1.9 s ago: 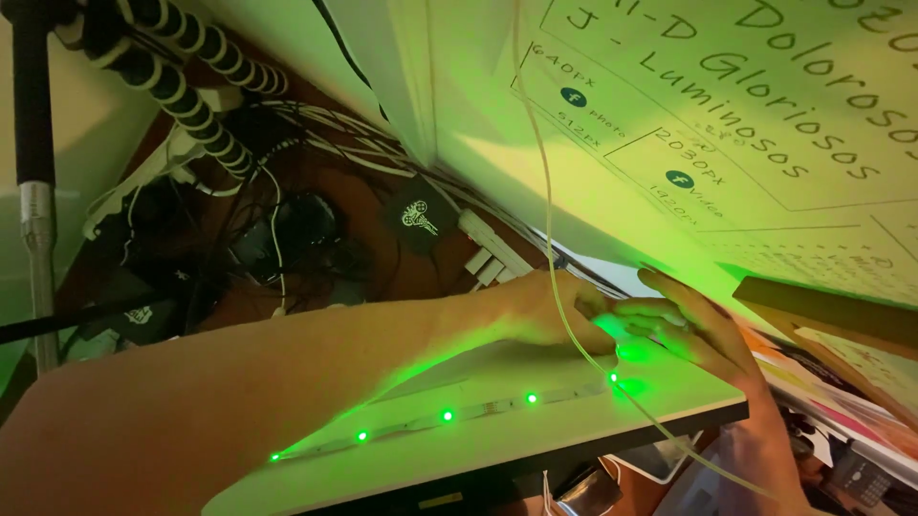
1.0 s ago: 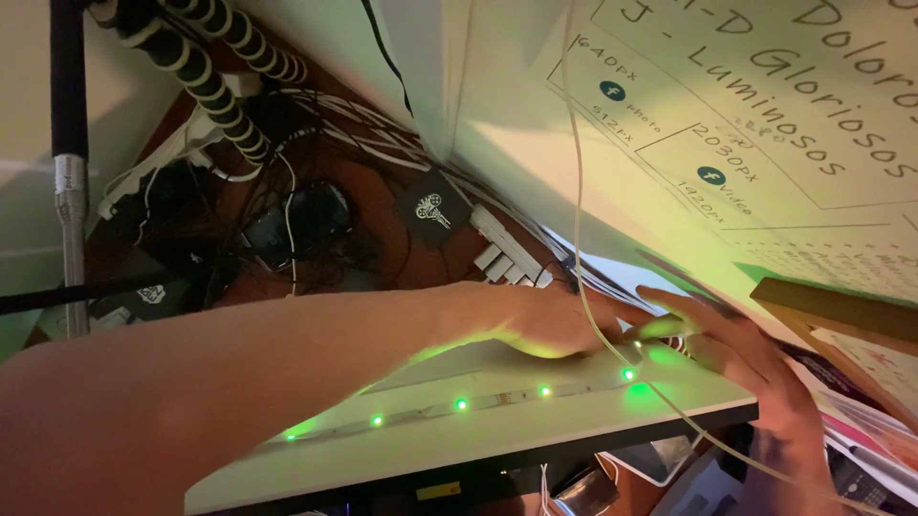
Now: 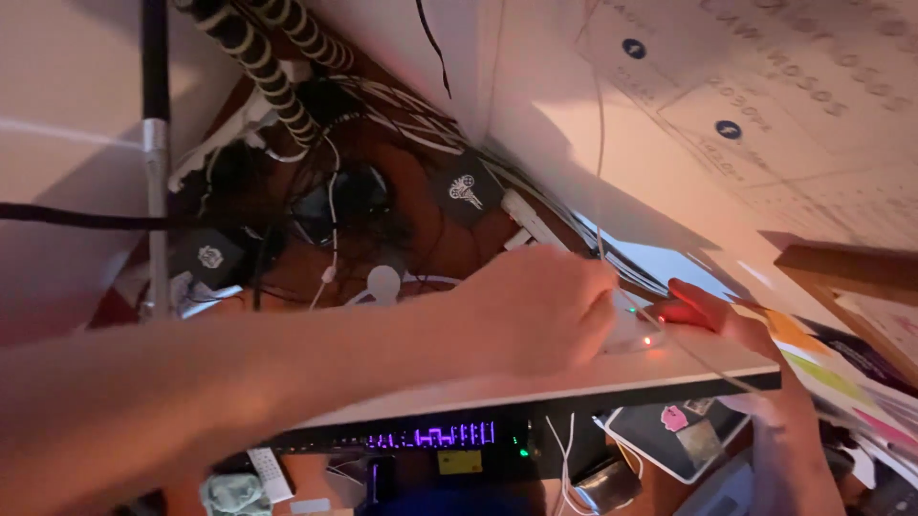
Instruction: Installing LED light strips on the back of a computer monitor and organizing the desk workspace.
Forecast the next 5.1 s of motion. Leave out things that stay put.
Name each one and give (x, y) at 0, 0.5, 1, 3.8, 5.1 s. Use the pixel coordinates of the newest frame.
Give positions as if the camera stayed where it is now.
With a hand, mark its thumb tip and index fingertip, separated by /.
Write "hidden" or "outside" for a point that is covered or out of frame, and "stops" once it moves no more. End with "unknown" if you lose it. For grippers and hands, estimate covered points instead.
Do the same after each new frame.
left hand: (593, 304)/(564, 320) (606, 430)/(623, 337) (609, 419)/(608, 367) (164, 439)/(116, 413) (28, 503)/outside
right hand: (691, 356)/(675, 288) (706, 347)/(667, 261) (741, 393)/(662, 263) (340, 449)/(291, 342) (255, 397)/(264, 382)

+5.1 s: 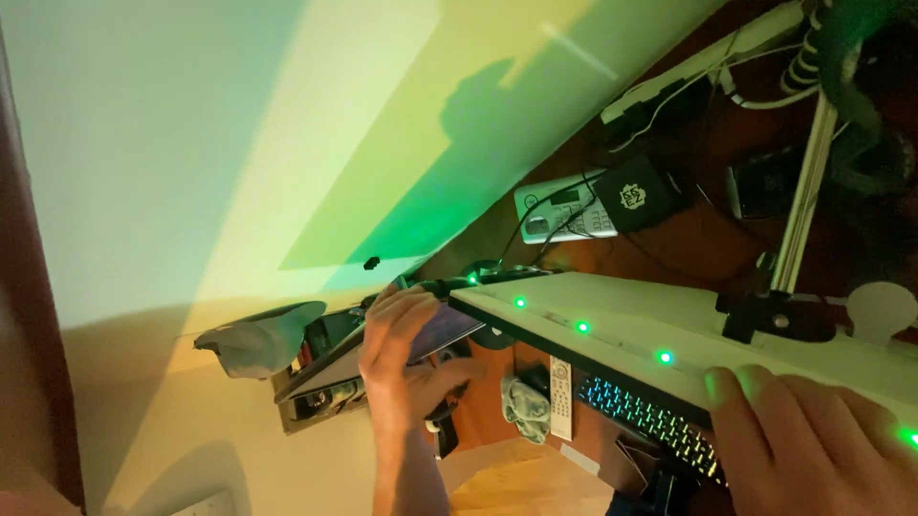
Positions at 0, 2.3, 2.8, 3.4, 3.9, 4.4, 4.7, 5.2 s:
green cleaning cloth: (525, 409) (525, 409) (510, 404) (527, 443) outside outside outside (468, 418)
black headphones: hidden (430, 363) (430, 363) (432, 372) (319, 418) (299, 375) (302, 389) (303, 393)
left hand: (491, 373)/(444, 309) outside outside (407, 406)/(418, 405) (286, 421)/(294, 431) (271, 402)/(263, 384) (275, 405)/(254, 393) (411, 442)/(398, 422)
right hand: (711, 399)/(717, 384) outside (503, 468)/(488, 438) (487, 445)/(487, 444) outside/(472, 515) (449, 513)/(453, 505) (443, 514)/(446, 502) (435, 453)/(431, 444)

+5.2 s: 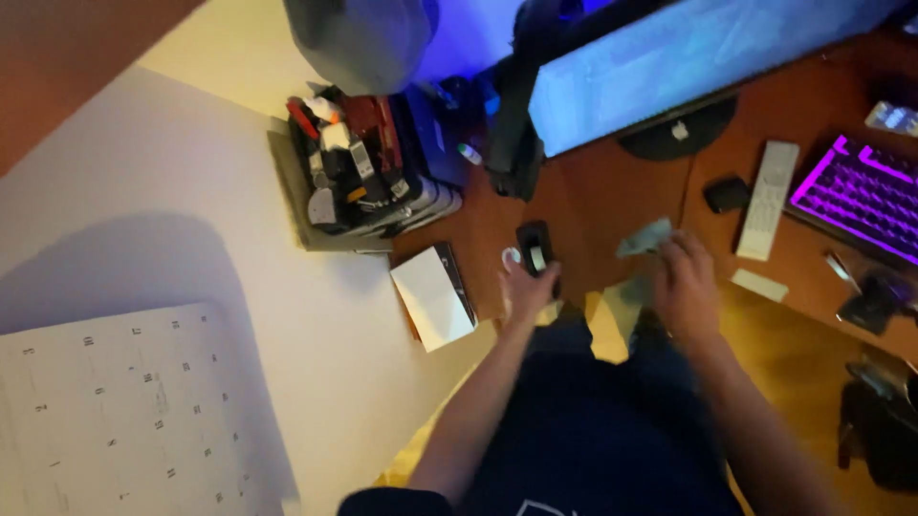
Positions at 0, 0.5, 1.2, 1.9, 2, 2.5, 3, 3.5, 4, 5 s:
green cleaning cloth: (645, 241) (645, 257) (645, 276) (811, 325) (770, 293) (685, 247) (655, 223) (648, 213) stops
black tape dispenser: (536, 255) (479, 288) (474, 247) (479, 264) stops
small black case: (726, 193) (726, 193) (726, 193) (758, 225) (742, 229) (670, 250) (613, 190) (594, 188) stops
left hand: (563, 267)/(508, 253) (510, 294)/(491, 294) (515, 264)/(474, 253) (787, 238)/(779, 196) (758, 303)/(815, 252) (694, 268)/(682, 218) (622, 211)/(610, 164) (462, 87)/(460, 69) (450, 95)/(451, 68) (662, 234)/(662, 225)
right hand: (658, 261)/(662, 244) (529, 224)/(520, 207) (634, 299)/(649, 287) (855, 331)/(869, 321) (817, 268)/(829, 257) (713, 204)/(704, 222) (664, 185)/(676, 177) (760, 152)/(773, 127) (809, 122)/(808, 120) (843, 265)/(854, 245)

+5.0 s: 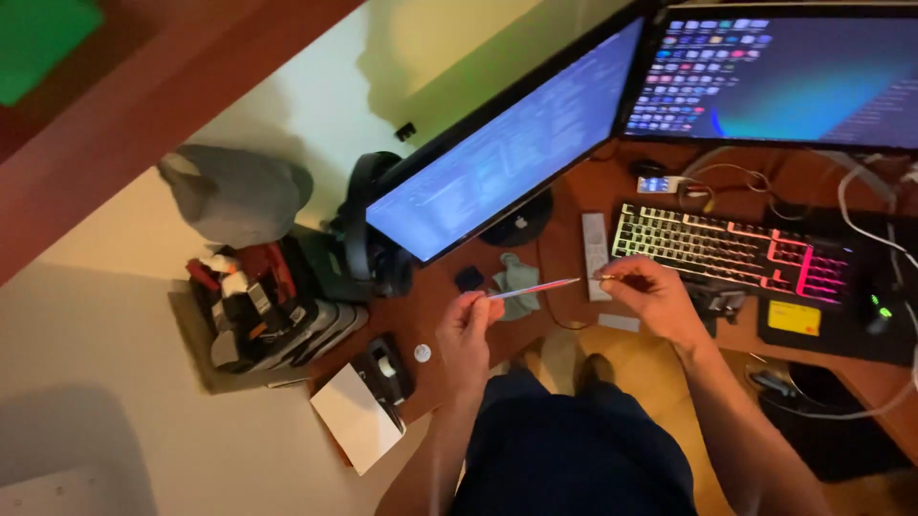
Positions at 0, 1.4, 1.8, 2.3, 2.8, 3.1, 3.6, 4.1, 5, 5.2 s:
green cleaning cloth: (516, 284) (516, 284) (516, 284) (516, 284) (516, 284) (516, 284) (516, 284) (493, 274) (557, 279) (507, 360)
silver remote control: (595, 255) (595, 255) (595, 255) (595, 255) (593, 248) (586, 246) (454, 336) (500, 339) (549, 254) (476, 309)
thin red pen: (528, 290) (464, 395) (324, 296) hidden hidden hidden hidden hidden hidden hidden
left hand: (481, 298)/(483, 292) (445, 413)/(452, 406) (323, 294)/(282, 271) (328, 231)/(329, 235) (330, 266)/(306, 251) (501, 322)/(487, 297) (463, 334)/(452, 336) (495, 305)/(513, 318) (533, 268)/(533, 257) (489, 296)/(466, 289)
right hand: (602, 289)/(600, 274) (493, 393)/(483, 384) (489, 368)/(481, 352) (539, 391)/(532, 382) (580, 280)/(607, 263) (579, 276)/(601, 265) (468, 360)/(478, 340) (493, 285)/(502, 248) (539, 319)/(534, 291) (517, 390)/(506, 362)

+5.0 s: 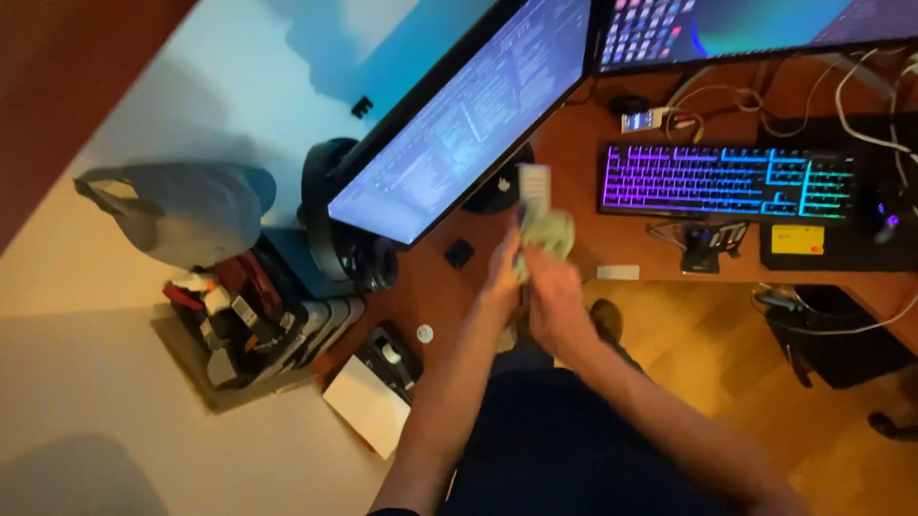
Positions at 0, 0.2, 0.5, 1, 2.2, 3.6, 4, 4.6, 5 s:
green cleaning cloth: (545, 234) (509, 322) (581, 328) hidden (710, 393) outside outside outside (889, 337)
silver remote control: (534, 208) (470, 274) (426, 310) (403, 300) (410, 306) stops
small metal nail clipper: (664, 236) (664, 236) (664, 236) (649, 229) (673, 358) outside outside outside hidden
left hand: (518, 228)/(517, 214) (480, 261)/(456, 257) (438, 290)/(416, 300) (433, 292)/(406, 293) (669, 363)/(658, 340) outside outside outside outside/(841, 285)
right hand: (531, 282)/(520, 254) (522, 352)/(506, 327) (588, 327)/(589, 319) (644, 246)/(652, 245) (701, 362)/(708, 368) outside outside outside (883, 379)/(874, 373)

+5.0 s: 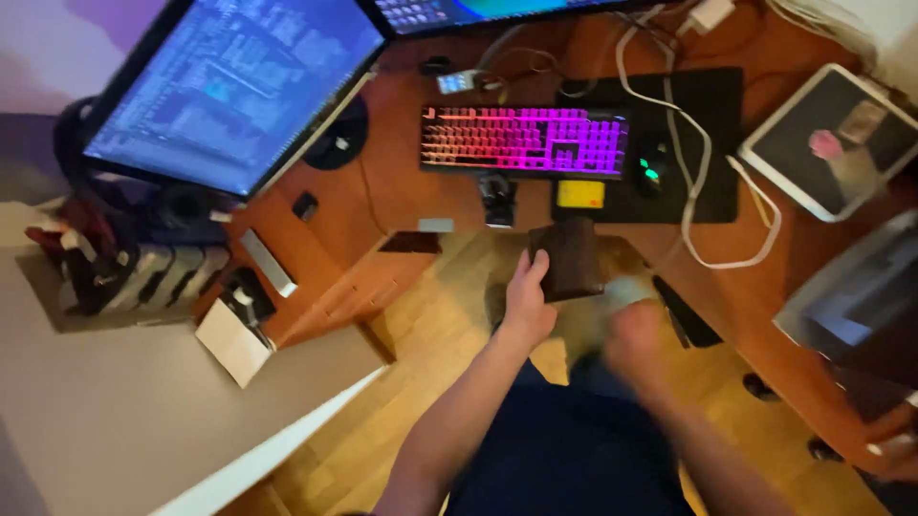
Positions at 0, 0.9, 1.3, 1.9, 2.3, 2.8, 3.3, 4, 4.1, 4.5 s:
green cleaning cloth: (624, 295) (714, 228) (714, 228) (714, 228) (714, 228) (714, 228) (714, 228) (739, 224) (688, 205) (321, 255)
brown leather wallet: (568, 259) (414, 203) (463, 256) (453, 239) (456, 238) (442, 240) (446, 235) (454, 326) (437, 307) (302, 277)
yellow bank card: (581, 193) (581, 193) (590, 190) (584, 204) (488, 195) (475, 209) (474, 224) hidden hidden hidden
left hand: (549, 243)/(532, 239) (437, 226)/(454, 208) (479, 298)/(497, 267) (465, 258)/(463, 240) (466, 242)/(445, 203) (456, 246)/(430, 205) (468, 247)/(468, 232) (459, 340)/(463, 310) (442, 315)/(435, 301) (350, 276)/(354, 267)
right hand: (615, 332)/(614, 327) (572, 201)/(618, 201) (569, 196)/(607, 190) (594, 202)/(609, 191) (489, 204)/(494, 195) (476, 219)/(479, 212) (480, 255)/(488, 256) (712, 214)/(728, 197) (643, 231)/(646, 203) (323, 281)/(319, 243)

